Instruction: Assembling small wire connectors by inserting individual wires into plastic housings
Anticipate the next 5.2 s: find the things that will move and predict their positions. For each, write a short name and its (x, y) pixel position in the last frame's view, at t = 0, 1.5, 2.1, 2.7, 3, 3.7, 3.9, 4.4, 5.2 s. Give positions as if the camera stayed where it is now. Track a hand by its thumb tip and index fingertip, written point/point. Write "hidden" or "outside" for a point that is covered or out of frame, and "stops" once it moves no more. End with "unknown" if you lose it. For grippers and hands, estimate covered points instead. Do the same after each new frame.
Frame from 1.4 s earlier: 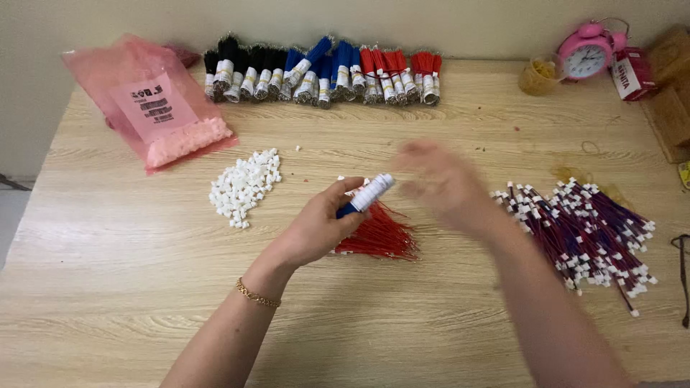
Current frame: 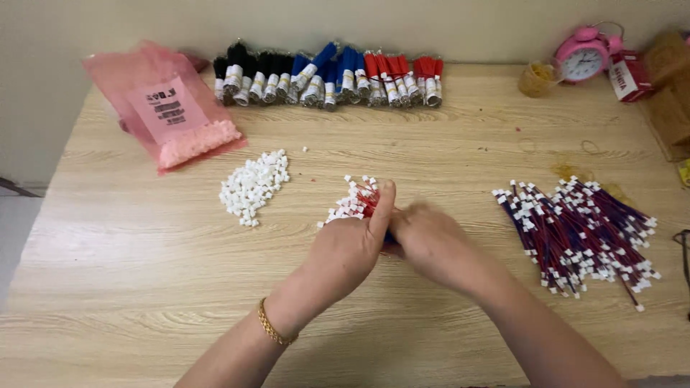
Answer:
bundle of blue wires: (390, 239) (425, 181) (425, 174) (436, 161) (434, 162) (451, 174) stops
pile of red wires with white connectors: (358, 203) (360, 270) (371, 267) (366, 167) (358, 155) stops
small bunch of blue wires: hidden hidden hidden hidden hidden (400, 175) (403, 184) (378, 196) (378, 204)
left hand: (374, 241)/(388, 189) (349, 233)/(355, 223) (367, 307)/(372, 246) (370, 194)/(370, 152) (342, 150)/(342, 132) (333, 168)/(330, 158) (334, 166)/(333, 157) (346, 209)/(342, 197) (347, 206)/(352, 201)
right hand: (387, 252)/(396, 240) (428, 171)/(430, 166) (413, 182)/(427, 157) (429, 168)/(433, 153) (436, 142)/(438, 141) (400, 177)/(395, 180) (394, 187)/(393, 184) (364, 200)/(366, 196) (367, 208)/(369, 203)

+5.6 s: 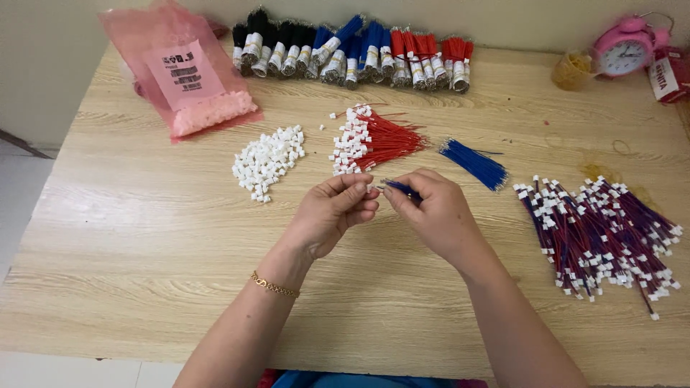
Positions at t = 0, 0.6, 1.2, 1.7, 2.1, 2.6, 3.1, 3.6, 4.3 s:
small bunch of blue wires: (402, 189) (404, 191) (398, 187) (387, 197) (390, 192) (414, 170) (401, 172) (403, 185) (401, 191)
red wire with white connector: (375, 190) (400, 220) (380, 193) (371, 194) (389, 230) stops
red wire with white connector: (347, 111) (347, 111) (347, 111) (347, 111) (335, 113) (328, 96) (378, 167) (394, 175) (380, 193)
left hand: (364, 184)/(370, 179) (367, 185)/(374, 181) (371, 186)/(377, 181) (367, 193)/(371, 189) (334, 120)/(334, 104) (328, 100)/(326, 97) (373, 173)/(376, 168) (383, 187)/(385, 184) (369, 193)/(378, 183)
right hand: (388, 190)/(390, 188) (390, 193)/(396, 192) (391, 196)/(400, 197) (380, 202)/(384, 201) (387, 193)/(382, 196) (401, 171)/(401, 168) (386, 173)/(387, 170) (392, 187)/(393, 191) (388, 197)/(393, 194)

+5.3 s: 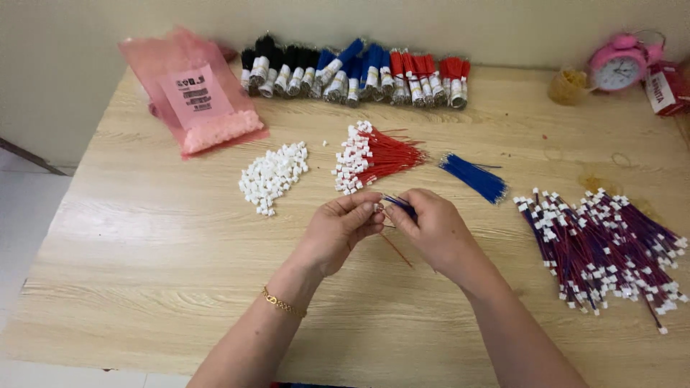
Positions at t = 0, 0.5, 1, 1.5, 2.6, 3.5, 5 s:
small bunch of blue wires: (401, 205) (396, 206) (395, 206) (398, 205) (383, 215) (398, 196) (408, 204)
red wire with white connector: (378, 207) (379, 207) (379, 208) (380, 208) (370, 219) (393, 230) (393, 230)
red wire with white connector: hidden hidden hidden hidden hidden (368, 183) (389, 203)
left hand: (371, 207)/(379, 197) (371, 205)/(377, 196) (369, 206)/(374, 199) (374, 207)/(377, 200) (359, 210)/(362, 200) (357, 184)/(361, 180) (378, 209)/(381, 197)
right hand: (390, 212)/(395, 210) (386, 209)/(395, 212) (387, 210)/(394, 214) (388, 208)/(395, 214) (377, 220)/(380, 220) (392, 198)/(392, 199) (395, 208)/(401, 207)

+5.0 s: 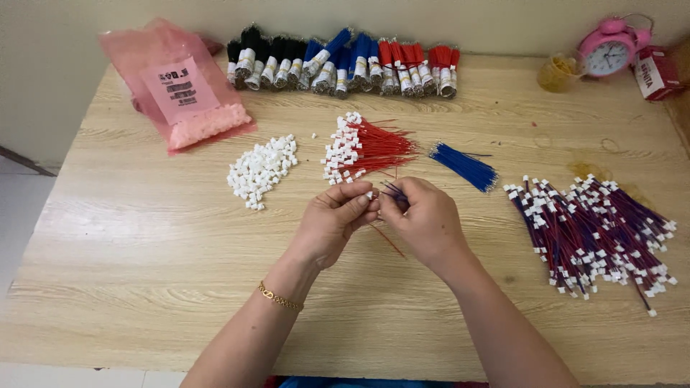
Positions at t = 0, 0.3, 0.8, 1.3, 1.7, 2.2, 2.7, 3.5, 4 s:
small bunch of blue wires: (396, 193) (394, 194) (415, 187) (415, 188) (414, 194) (407, 195) (403, 196) (398, 197) (396, 199)
red wire with white connector: (377, 193) (379, 193) (395, 205) (399, 197) (385, 218) stops
left hand: (366, 199)/(370, 187) (368, 201)/(371, 191) (354, 225)/(361, 217) (394, 218)/(387, 211) (381, 203)/(382, 190) (378, 199)/(380, 199) (368, 197)/(373, 185) stops
right hand: (383, 198)/(389, 196) (381, 200)/(383, 201) (407, 190)/(410, 195) (410, 188)/(407, 191) (407, 193)/(405, 193) (391, 201)/(391, 195) (390, 196)/(393, 196) (386, 197)/(390, 199) (385, 202)/(390, 201)

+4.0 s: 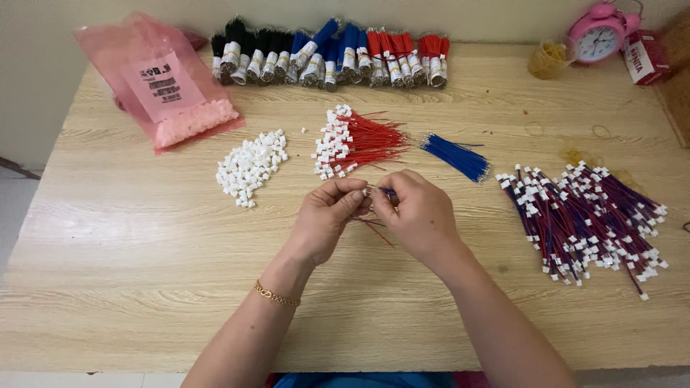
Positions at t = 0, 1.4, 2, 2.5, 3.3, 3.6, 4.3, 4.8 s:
small bunch of blue wires: (386, 192) (389, 187) (398, 185) (392, 188) (377, 206) (386, 188) (386, 188) hidden
red wire with white connector: (368, 192) (363, 206) stops
red wire with white connector: hidden (360, 178) (374, 186) (368, 193) (367, 212) (374, 213) stops
red wire with white connector: hidden hidden hidden hidden hidden (338, 166) (343, 171) (362, 180)
left hand: (360, 193)/(363, 183) (351, 181)/(354, 174) (365, 190)/(370, 184) (359, 191)/(364, 183) (335, 177)/(334, 166) (333, 163)/(329, 149) (333, 162)/(335, 158) (347, 178)/(351, 173)
right hand: (376, 196)/(381, 194) (378, 189)/(377, 183) (380, 189)/(380, 185) (378, 195)/(378, 189) (370, 213)/(374, 212) (379, 190)/(380, 195) (378, 186)/(375, 185) (380, 190)/(384, 190)

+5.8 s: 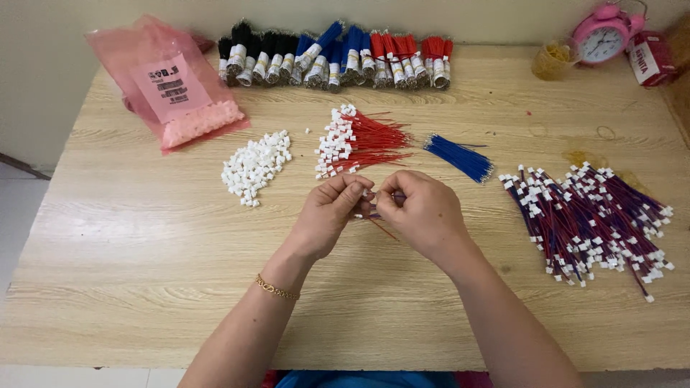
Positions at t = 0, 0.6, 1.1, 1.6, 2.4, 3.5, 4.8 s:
bundle of blue wires: (459, 158) (459, 158) (459, 158) (441, 144) (451, 156) stops
red wire with white connector: (369, 194) (374, 195) (372, 196) (388, 205) (375, 222) stops
red wire with white connector: hidden hidden hidden hidden hidden (328, 173) (357, 196)
small bunch of blue wires: hidden hidden hidden hidden (458, 111) (398, 183) (390, 194)
left hand: (361, 185)/(371, 184) (365, 187)/(375, 185) (362, 191)/(370, 190) (368, 202)/(366, 201) (349, 193)/(352, 185) (321, 181)/(317, 176) (352, 200)/(350, 181)
right hand: (380, 195)/(386, 197) (378, 196)/(385, 199) (374, 201)/(379, 202) (440, 151)/(447, 138) (458, 118)/(458, 114) (391, 185)/(387, 187) (374, 199)/(377, 197)

